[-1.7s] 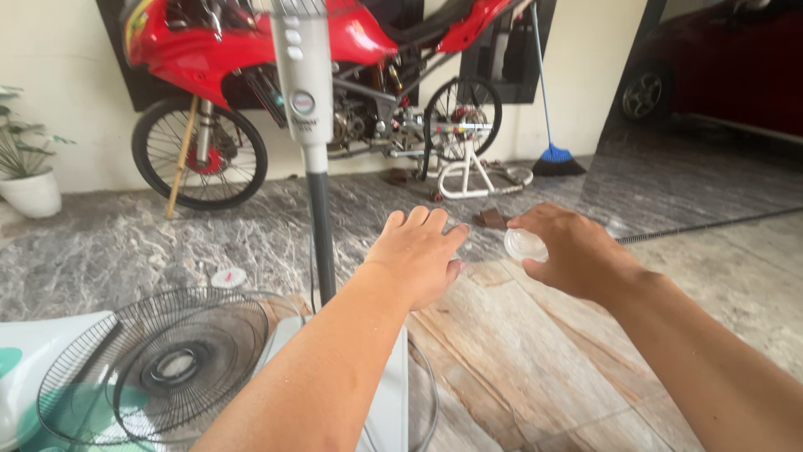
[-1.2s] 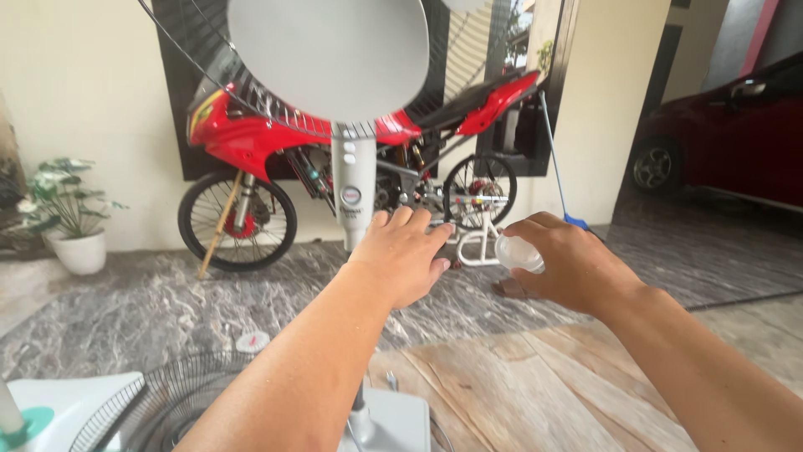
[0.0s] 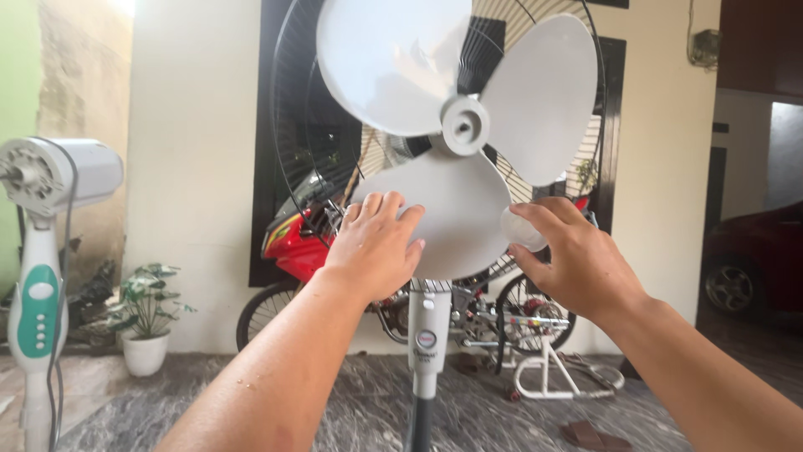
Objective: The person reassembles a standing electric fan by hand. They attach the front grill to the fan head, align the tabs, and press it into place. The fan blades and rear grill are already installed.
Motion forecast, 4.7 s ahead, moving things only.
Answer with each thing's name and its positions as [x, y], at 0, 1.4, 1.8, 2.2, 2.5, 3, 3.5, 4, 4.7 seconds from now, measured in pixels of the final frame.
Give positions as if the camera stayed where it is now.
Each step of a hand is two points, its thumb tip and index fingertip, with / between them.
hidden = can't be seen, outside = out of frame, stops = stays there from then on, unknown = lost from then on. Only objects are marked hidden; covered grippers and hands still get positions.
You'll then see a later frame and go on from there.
white plastic blade cap nut: [522, 227] [448, 152] [445, 149] [443, 152] [447, 149] [451, 150] [447, 147] stops
left hand: [417, 246]/[417, 211] [398, 194]/[414, 167] [394, 197]/[410, 174] [395, 201]/[411, 172] [396, 197]/[412, 166] [394, 203]/[412, 174] [402, 194]/[413, 167] [400, 198]/[412, 174] [393, 200]/[411, 177]
right hand: [514, 252]/[516, 209] [449, 175]/[448, 139] [442, 171]/[440, 136] [448, 175]/[442, 142] [441, 167]/[440, 151] [452, 174]/[462, 126] [442, 148]/[466, 117] [449, 144]/[472, 128] [437, 159]/[454, 131]

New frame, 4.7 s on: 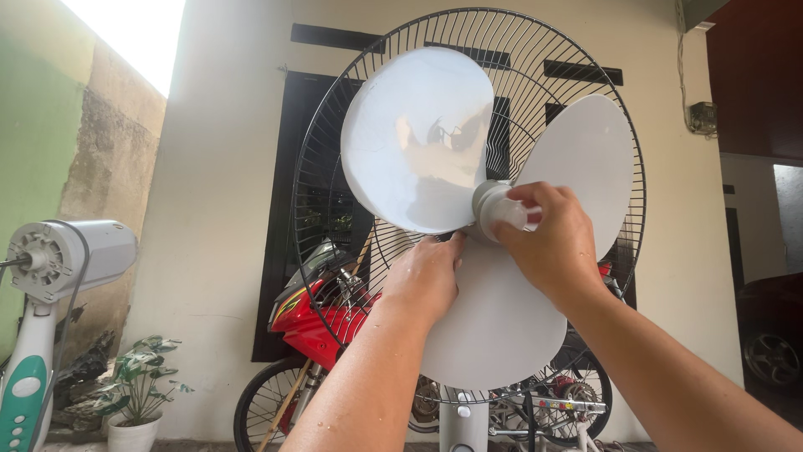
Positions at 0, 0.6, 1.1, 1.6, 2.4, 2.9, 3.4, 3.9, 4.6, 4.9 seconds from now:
white plastic blade cap nut: [506, 213] [505, 215] [504, 216] [502, 213] [501, 219] [501, 221] [490, 226] [504, 187] hidden hidden
left hand: [444, 272]/[460, 245] [447, 274]/[460, 244] [454, 266]/[462, 239] [452, 265]/[460, 237] [450, 270]/[461, 245] [448, 272]/[462, 253] [446, 266]/[458, 241] [409, 338]/[421, 297] outside/[332, 444] outside
right hand: [497, 228]/[511, 197] [543, 201]/[532, 185] [553, 197]/[537, 175] [541, 194]/[519, 169] [515, 234]/[503, 199] [488, 228]/[517, 206] [497, 248]/[487, 228] [514, 260]/[508, 197] [366, 439]/[340, 411] outside

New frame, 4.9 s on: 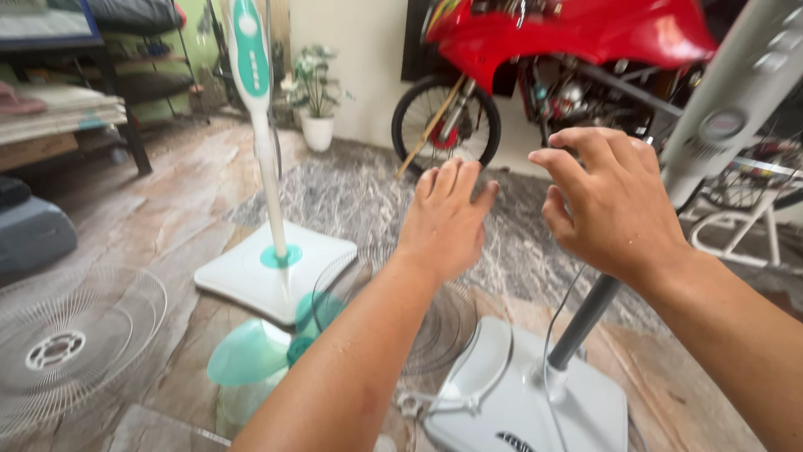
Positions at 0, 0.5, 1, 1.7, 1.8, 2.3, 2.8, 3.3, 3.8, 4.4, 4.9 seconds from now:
black wire front fan grill: [399, 311] [399, 311] [399, 311] [399, 311] [362, 305] [361, 312] [370, 346] [397, 398] outside outside outside
thin grey grill rim ring: [439, 336] [439, 336] [439, 336] [439, 336] [432, 325] [417, 325] [406, 356] [430, 373] outside outside outside
left hand: [478, 224]/[493, 183] [418, 295]/[422, 272] [401, 332]/[397, 321] [376, 362]/[376, 388] [377, 359]/[384, 379] [374, 359]/[362, 366] [340, 372]/[323, 377] [340, 361]/[331, 345] [447, 411]/[453, 388] [562, 428]/[582, 404] [450, 386]/[467, 372]
right hand: [555, 195]/[539, 156] [495, 280]/[486, 256] [456, 322]/[452, 302] [431, 379]/[424, 351] [422, 385]/[416, 353] [403, 376]/[410, 365] [388, 405]/[401, 399] [425, 415]/[420, 397] [544, 401]/[552, 345] outside outside/[523, 434]

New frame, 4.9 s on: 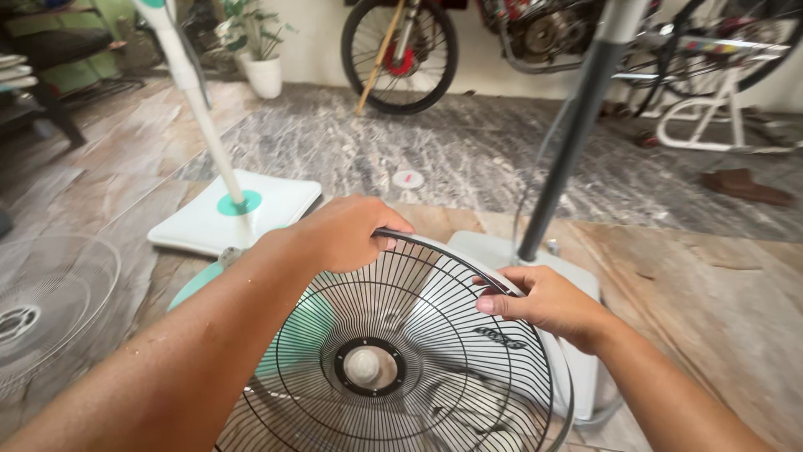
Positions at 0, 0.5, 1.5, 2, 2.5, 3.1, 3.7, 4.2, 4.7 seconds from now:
black wire front fan grill: [371, 367] [346, 353] [282, 366] [267, 299] stops
thin grey grill rim ring: [408, 370] [382, 346] [370, 346] [366, 361] stops
round white badge with red logo: [408, 180] [408, 180] [408, 180] [408, 180] [408, 180] [408, 180] [397, 165] [402, 165] [375, 176]
left hand: [389, 246]/[408, 234] [343, 232]/[380, 208] [296, 253]/[302, 255] [370, 231]/[366, 227] [388, 236]/[385, 217] [378, 242]/[378, 208] [372, 238]/[381, 205] [383, 235]/[380, 202] [380, 235]/[377, 203]
right hand: [480, 305]/[477, 292] [448, 279]/[451, 282] [421, 278]/[416, 259] [422, 263]/[425, 262] [426, 270]/[428, 261] [401, 220]/[413, 201] [408, 199]/[400, 170] [411, 195]/[400, 170] [390, 187]/[403, 167]

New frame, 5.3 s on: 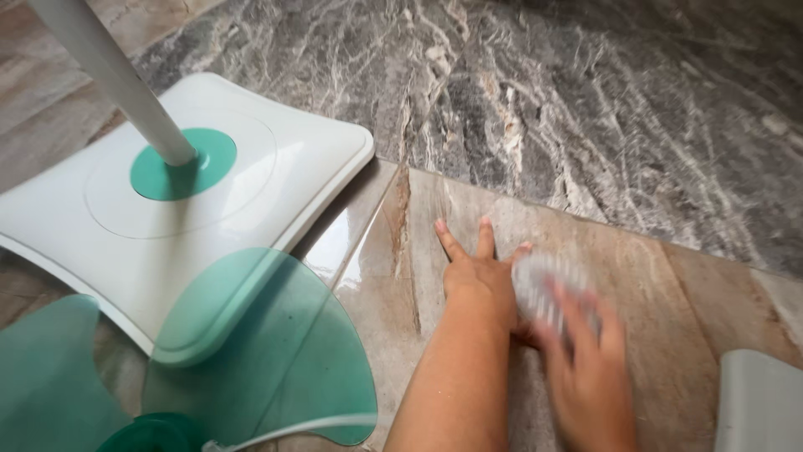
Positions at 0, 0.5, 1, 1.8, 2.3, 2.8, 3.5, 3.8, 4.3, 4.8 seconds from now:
round white badge with red logo: [552, 291] [560, 300] [591, 383] outside outside hidden hidden hidden hidden hidden
left hand: [528, 347]/[511, 261] [540, 437]/[493, 395] [533, 405]/[502, 368] outside outside outside unknown
right hand: [543, 329]/[557, 291] [538, 334]/[560, 294] [589, 421]/[598, 370] outside outside unknown

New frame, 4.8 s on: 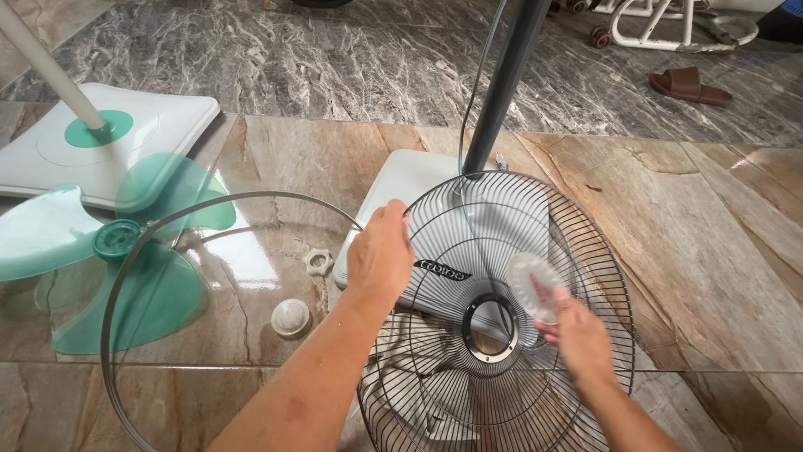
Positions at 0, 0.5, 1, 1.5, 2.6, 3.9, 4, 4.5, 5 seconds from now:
black wire front fan grill: [491, 328] [608, 284] [770, 355] [629, 354] [495, 310] [519, 309] [521, 309] [535, 300] [566, 312]
round white badge with red logo: [537, 286] outside outside [745, 200] [529, 292] [564, 294] [568, 295] [589, 300] [626, 318]
left hand: [404, 222]/[400, 216] [555, 187]/[583, 166] [766, 241]/outside [604, 194]/[606, 218] [374, 227]/[386, 236] [411, 202]/[421, 214] [415, 200]/[426, 211] [452, 180]/[457, 197] [505, 174]/[506, 193]
right hand: [564, 290]/[549, 297] outside/[767, 150] outside [775, 229]/[760, 232] [510, 320]/[547, 306] [544, 319]/[594, 266] [548, 324]/[594, 262] [579, 334]/[596, 250] [626, 297]/[641, 277]

